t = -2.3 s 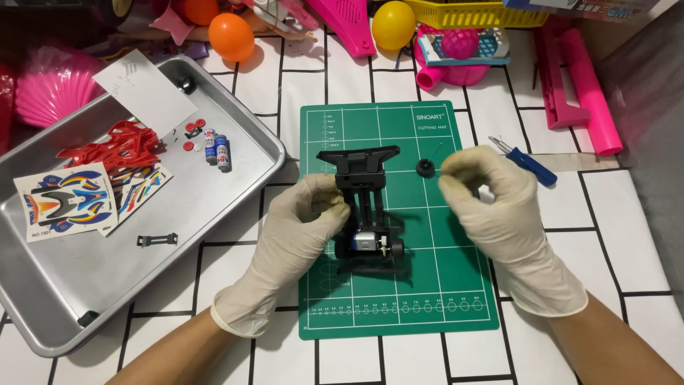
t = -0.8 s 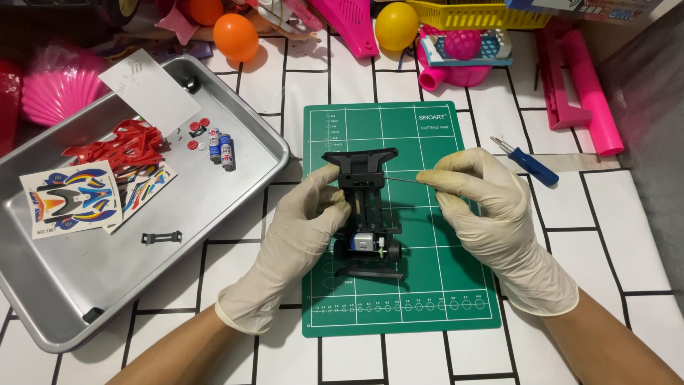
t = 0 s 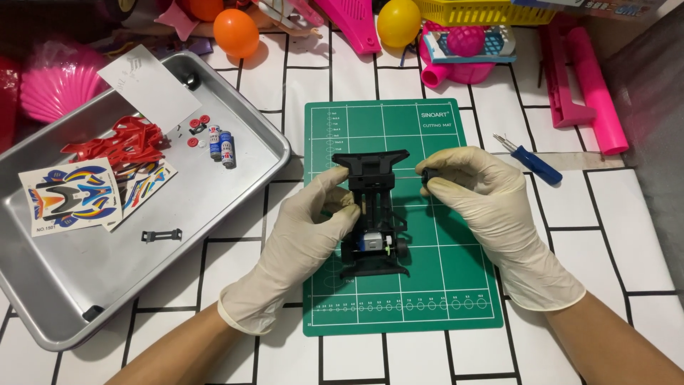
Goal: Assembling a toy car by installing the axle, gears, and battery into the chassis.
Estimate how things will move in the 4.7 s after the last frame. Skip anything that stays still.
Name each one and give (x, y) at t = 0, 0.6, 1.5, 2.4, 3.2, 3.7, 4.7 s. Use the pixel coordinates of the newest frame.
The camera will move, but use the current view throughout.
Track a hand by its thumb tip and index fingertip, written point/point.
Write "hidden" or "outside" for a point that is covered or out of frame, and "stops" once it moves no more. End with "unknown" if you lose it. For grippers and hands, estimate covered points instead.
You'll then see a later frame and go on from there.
black toy car chassis: (373, 212) (380, 216) (383, 218) (385, 219) (389, 221) (402, 229) (416, 230)
black wheel with metal axle: (430, 178) (422, 181) (420, 183) (421, 184) (420, 186) (436, 195) (445, 189)
left hand: (357, 210)/(348, 170) (366, 216)/(358, 173) (371, 219)/(365, 180) (375, 219)/(368, 180) (381, 224)/(370, 181) (385, 230)/(381, 189) (275, 162)/(274, 145)
right hand: (420, 182)/(422, 160) (417, 195)/(422, 161) (409, 197)/(420, 165) (412, 198)/(419, 168) (413, 196)/(422, 153) (409, 195)/(414, 149) (415, 197)/(422, 161)

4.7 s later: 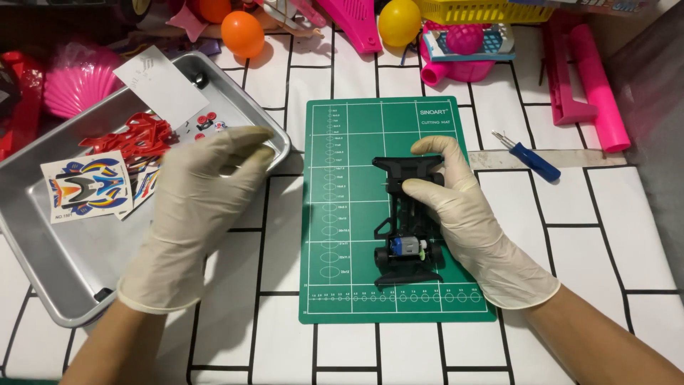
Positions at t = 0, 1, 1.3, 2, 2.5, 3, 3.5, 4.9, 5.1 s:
white-backed sticker sheet: (161, 87) (194, 71) (191, 71) (188, 100) (188, 100) (188, 100) (188, 100) (147, 96) (157, 100)
sticker sheet with blue and orange car decals: (87, 186) (87, 186) (87, 186) (87, 186) (91, 198) (73, 158) (81, 174) (18, 228) (18, 228)
left hand: (272, 151)/(272, 136) (144, 99)/(169, 71) (158, 98)/(159, 66) (226, 189)/(256, 185) (104, 190)/(109, 171) (86, 161)/(88, 147) (135, 168)/(130, 109) (114, 102)/(133, 59) (137, 120)/(134, 75)

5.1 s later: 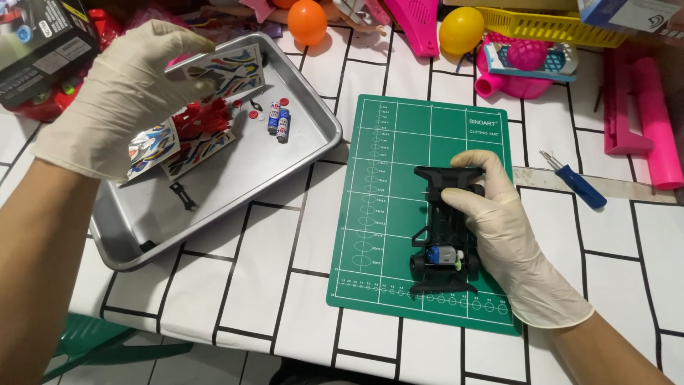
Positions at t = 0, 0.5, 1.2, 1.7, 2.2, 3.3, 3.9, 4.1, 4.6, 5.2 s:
small black wheel: (147, 246) hidden hidden hidden (409, 179) (411, 177) (411, 179) (412, 181) stops
white-backed sticker sheet: (222, 73) (227, 92) stops
silver metal tray: (197, 150) (208, 166) stops
left hand: (204, 88)/(209, 46) (277, 200)/(272, 113) (166, 264)/(171, 249) (363, 232)/(373, 223) (411, 169)/(415, 162) (419, 185)/(416, 165) (419, 190)/(413, 169) (423, 192)/(417, 167) (416, 194)/(410, 169) (418, 197)/(412, 170)
right hand: (446, 194)/(457, 166) (447, 193)/(458, 163) (449, 191)/(461, 163) (447, 186)/(461, 159) (443, 187)/(459, 155) (429, 185)/(453, 155) (428, 186)/(453, 159) (428, 188)/(451, 161) stops

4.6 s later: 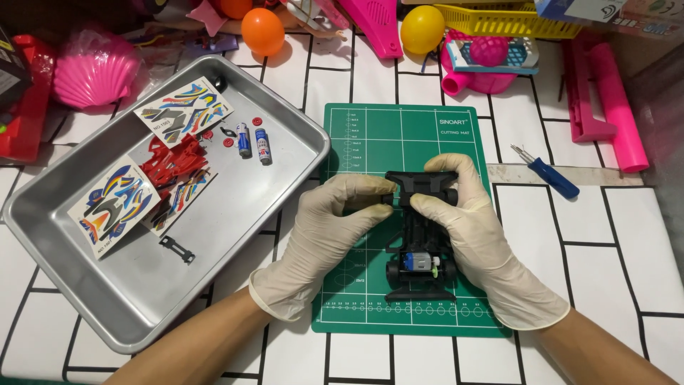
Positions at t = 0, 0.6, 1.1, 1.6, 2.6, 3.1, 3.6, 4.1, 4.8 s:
left hand: (392, 208)/(384, 182) (394, 210)/(386, 182) (401, 216)/(392, 184) (399, 209)/(390, 189) (396, 206)/(387, 189) (393, 208)/(385, 188) (394, 210)/(384, 185) (400, 219)/(389, 188) (390, 214)/(385, 191)
right hand: (408, 198)/(428, 169) (408, 202)/(426, 173) (407, 202)/(424, 173) (407, 202)/(424, 175) (409, 200)/(426, 172) (407, 202)/(422, 174) (409, 201)/(424, 173) (408, 200)/(425, 174) (412, 207)/(421, 181)

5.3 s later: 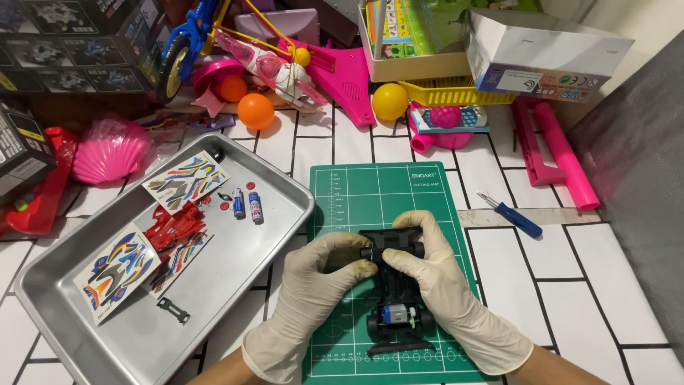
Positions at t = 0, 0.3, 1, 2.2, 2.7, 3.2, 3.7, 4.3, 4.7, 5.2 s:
small black wheel: (366, 253) (365, 255) (367, 260) hidden hidden (369, 257) (370, 251) (371, 249) (368, 249) (377, 241)
black rubber tire: (217, 154) (217, 154) (217, 154) (217, 154) (217, 154) (217, 154) (217, 154) (257, 164) (287, 172) (328, 183)
left hand: (375, 268)/(364, 245) (369, 265)/(364, 249) (372, 271)/(364, 257) (363, 259)/(361, 255) (373, 273)/(366, 258) (376, 277)/(364, 251) (296, 226)/(286, 220) (209, 148)/(208, 142) (209, 143)/(207, 145) (326, 190)/(332, 171)
right hand: (389, 254)/(396, 231) (389, 256)/(395, 232) (387, 259)/(393, 236) (386, 262)/(394, 237) (388, 262)/(396, 239) (392, 257)/(401, 231) (392, 253)/(403, 223) (385, 251)/(399, 221) (384, 252)/(395, 221) (392, 242)/(403, 211)

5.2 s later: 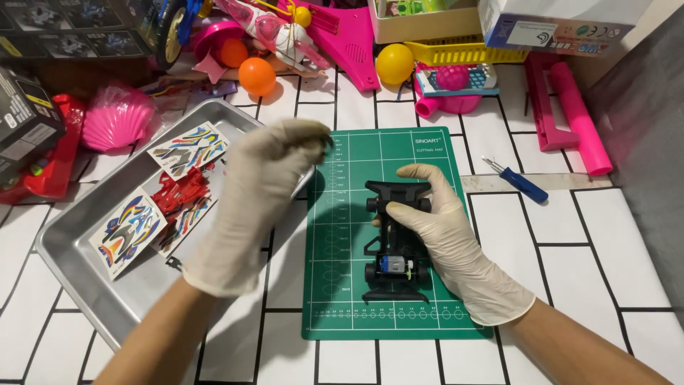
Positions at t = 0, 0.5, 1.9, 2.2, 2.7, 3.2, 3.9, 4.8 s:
black wheel with metal axle: (424, 205) (429, 207) (431, 213) (432, 213) (432, 212) (434, 216) stops
black rubber tire: (324, 145) (361, 207) (370, 211) stops
left hand: (320, 152)/(327, 132) (357, 205)/(366, 195) (383, 223)/(373, 200) (382, 224)/(371, 201) (375, 220)/(367, 199) (381, 223)/(370, 199) stops
right hand: (387, 205)/(399, 174) (380, 213)/(401, 180) (379, 222)/(404, 189) (380, 222)/(406, 189) (376, 222)/(402, 189) (379, 221)/(408, 190) stops

